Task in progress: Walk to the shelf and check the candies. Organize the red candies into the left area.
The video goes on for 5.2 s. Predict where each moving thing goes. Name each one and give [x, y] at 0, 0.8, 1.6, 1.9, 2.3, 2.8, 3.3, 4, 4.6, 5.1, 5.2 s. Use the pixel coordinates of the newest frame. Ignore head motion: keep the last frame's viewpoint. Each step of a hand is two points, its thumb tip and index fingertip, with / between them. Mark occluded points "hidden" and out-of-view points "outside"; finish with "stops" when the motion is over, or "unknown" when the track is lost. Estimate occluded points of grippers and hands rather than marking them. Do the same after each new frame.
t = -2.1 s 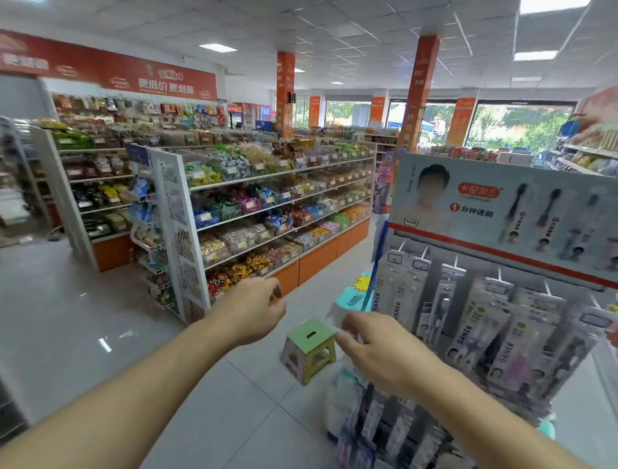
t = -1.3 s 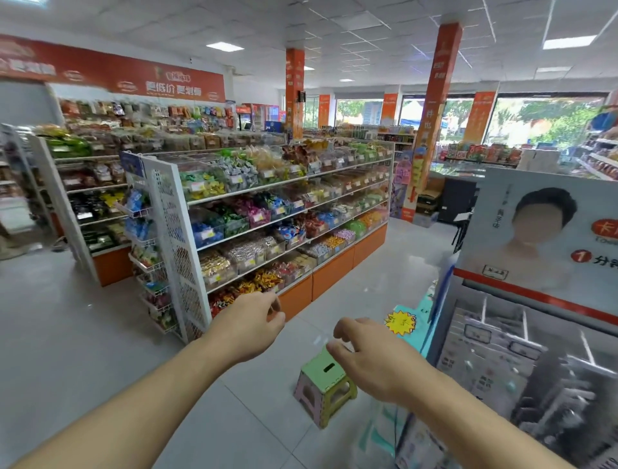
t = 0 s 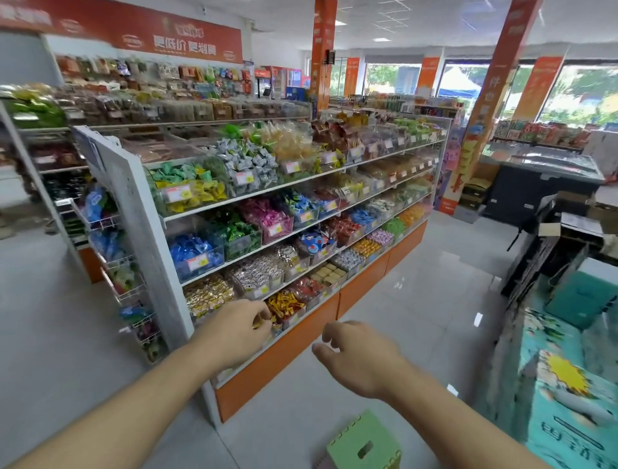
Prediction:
red wrapped candy: hidden hidden hidden hidden hidden hidden hidden hidden [220, 341] [255, 325] [256, 323]
red wrapped candy: hidden hidden hidden hidden hidden hidden hidden hidden [221, 347] [250, 332] [252, 329]
left hand: [270, 319]/[271, 325] [254, 247]/[255, 248] [244, 256]/[243, 260] [256, 282]/[255, 284] [263, 335]/[261, 337] [266, 352]/[261, 352] [277, 350]/[272, 352] [229, 347]/[222, 343] [224, 345]/[226, 341] [255, 330]/[253, 325] [256, 328]/[253, 323]
right hand: [314, 338]/[329, 343] [264, 241]/[275, 250] [259, 247]/[262, 250] [267, 272]/[267, 275] [271, 328]/[269, 330] [271, 361]/[269, 361] [286, 346]/[282, 347] [252, 340]/[249, 341] [251, 335]/[249, 337] [255, 327]/[254, 328] [257, 325]/[256, 325]

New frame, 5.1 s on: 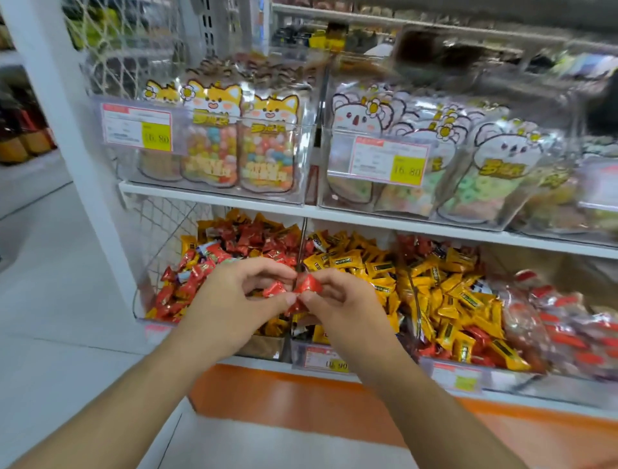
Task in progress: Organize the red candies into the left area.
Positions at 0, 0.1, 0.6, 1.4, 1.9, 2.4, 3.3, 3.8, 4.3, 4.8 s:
red wrapped candy: [307, 284] [321, 285] [382, 290] hidden hidden hidden hidden hidden hidden hidden
red wrapped candy: [275, 289] [287, 288] [344, 297] [406, 320] hidden hidden hidden hidden hidden hidden
red wrapped candy: hidden hidden hidden hidden hidden hidden [204, 295] [234, 282] [309, 287] [377, 310]
left hand: [295, 297]/[297, 278] [306, 296]/[306, 274] [361, 307]/[357, 296] [417, 333]/[412, 307] [370, 313]/[372, 309] [242, 287]/[242, 280] [215, 302]/[216, 287] [245, 288]/[241, 274] [314, 298]/[322, 281] [372, 324]/[380, 303]
right hand: [305, 292]/[298, 289] [320, 293]/[315, 289] [379, 297]/[380, 286] [416, 319]/[412, 317] [447, 314]/[436, 308] [340, 298]/[328, 291] [301, 297]/[285, 295] [295, 296]/[283, 285] [367, 293]/[371, 298] [415, 314]/[415, 305]

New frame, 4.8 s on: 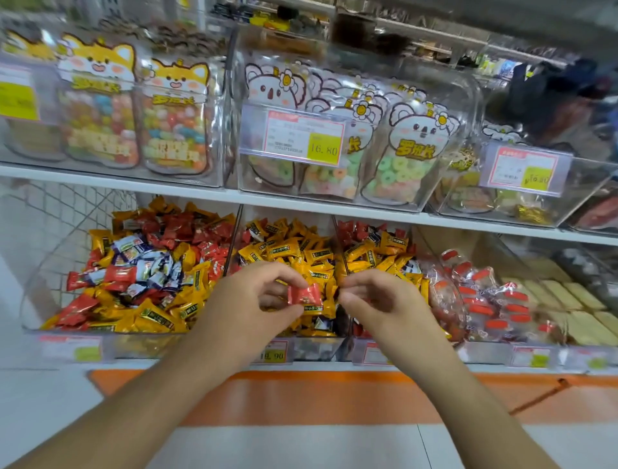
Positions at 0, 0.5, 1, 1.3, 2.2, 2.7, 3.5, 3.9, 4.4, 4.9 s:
bunch of red wrapped candies: hidden hidden [172, 224] [180, 223] [175, 247] [247, 272] [302, 272] [313, 288] [307, 291] [296, 289]
red wrapped candy: hidden hidden hidden hidden [193, 237] [274, 261] [387, 278] hidden hidden hidden
left hand: [302, 311]/[308, 289] [276, 294]/[280, 273] [180, 247]/[177, 227] [187, 240]/[182, 203] [191, 257]/[196, 240] [265, 285]/[274, 266] [309, 281]/[318, 265] [327, 294]/[336, 278] [326, 296]/[332, 273] [319, 300]/[326, 262]
right hand: [344, 297]/[344, 289] [394, 289]/[402, 287] [310, 286]/[304, 272] [277, 286]/[266, 275] [257, 287]/[246, 273] [271, 271]/[268, 253] [386, 283]/[387, 265] [342, 290]/[350, 277] [377, 286]/[377, 282] [316, 273]/[319, 287]

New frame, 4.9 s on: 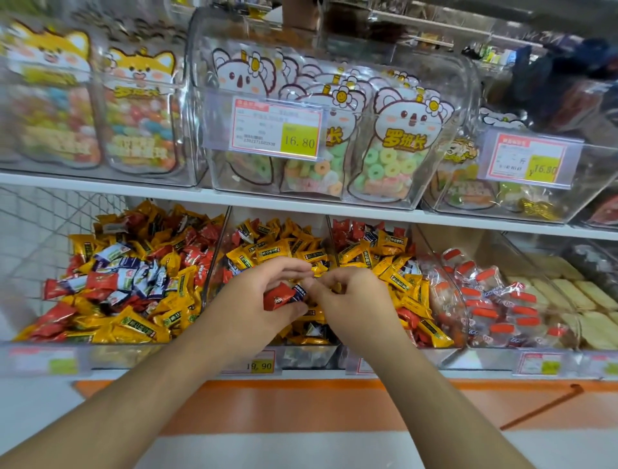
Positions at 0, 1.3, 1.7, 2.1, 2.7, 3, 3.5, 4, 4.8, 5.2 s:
bunch of red wrapped candies: [280, 295] [257, 287] [266, 288] [254, 285] [296, 295] [317, 300] hidden hidden hidden hidden
red wrapped candy: hidden hidden hidden hidden hidden hidden hidden [94, 288] [115, 266] [227, 276]
left hand: [306, 306]/[313, 266] [281, 296]/[283, 267] [292, 305]/[293, 269] [257, 301]/[282, 256] [285, 317]/[318, 261] [275, 311]/[310, 266] [220, 293]/[241, 272] [99, 299]/[104, 266] [119, 264]/[121, 253] [222, 283]/[222, 262]
right hand: [304, 277]/[307, 292] [376, 269]/[374, 277] [340, 282]/[334, 266] [286, 296]/[286, 286] [290, 298]/[298, 304] [319, 297]/[326, 304] [336, 286]/[336, 286] [242, 295]/[228, 290] [232, 296]/[219, 291] [224, 292]/[211, 263]

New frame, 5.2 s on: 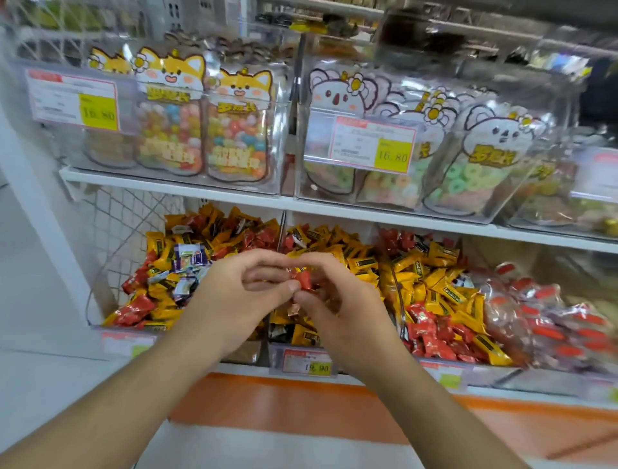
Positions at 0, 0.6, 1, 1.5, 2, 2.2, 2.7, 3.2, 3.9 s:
red wrapped candy: [302, 279] [425, 311] hidden hidden hidden hidden hidden hidden hidden
bunch of red wrapped candies: hidden hidden [266, 238] [258, 247] [236, 245] [268, 251] [342, 288] [369, 301] [372, 302]
left hand: [296, 286]/[296, 265] [318, 291]/[334, 281] [250, 256]/[256, 239] [268, 260]/[266, 237] [248, 245]/[255, 239] [274, 257]/[277, 247] [344, 293]/[347, 271] [372, 301]/[376, 283] [380, 317]/[387, 278]
right hand: [299, 294]/[291, 267] [424, 313]/[430, 293] [363, 298]/[359, 279] [337, 293]/[330, 283] [331, 294]/[320, 285] [313, 288]/[307, 256] [358, 291]/[354, 281] [410, 308]/[407, 288] [414, 292]/[413, 288]

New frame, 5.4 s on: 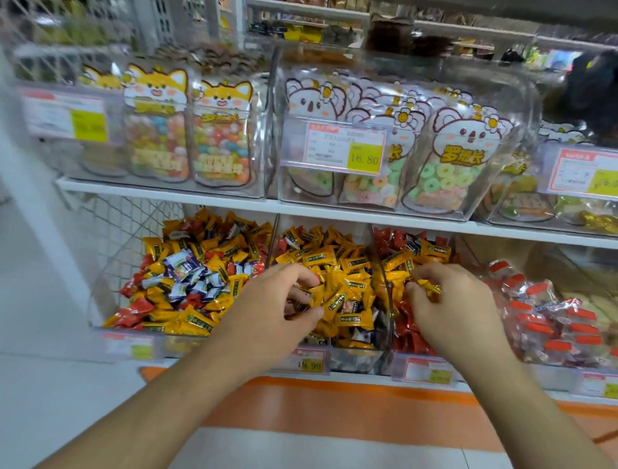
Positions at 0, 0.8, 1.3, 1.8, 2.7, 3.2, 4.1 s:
red wrapped candy: hidden [243, 289] [257, 271] [241, 270] [343, 285] hidden hidden
blue and white wrapped candy: hidden [237, 272] [234, 267] [231, 261] [305, 285] hidden hidden
left hand: [324, 306]/[322, 283] [232, 301]/[233, 284] [260, 284]/[259, 253] [241, 268]/[245, 254] [310, 285]/[318, 270] [313, 304]/[328, 285] [266, 263]/[264, 227]
right hand: [411, 287]/[413, 279] [323, 291]/[312, 292] [331, 303]/[320, 301] [324, 301]/[311, 302] [354, 288]/[361, 296] [441, 306]/[445, 295] [337, 298]/[326, 290]

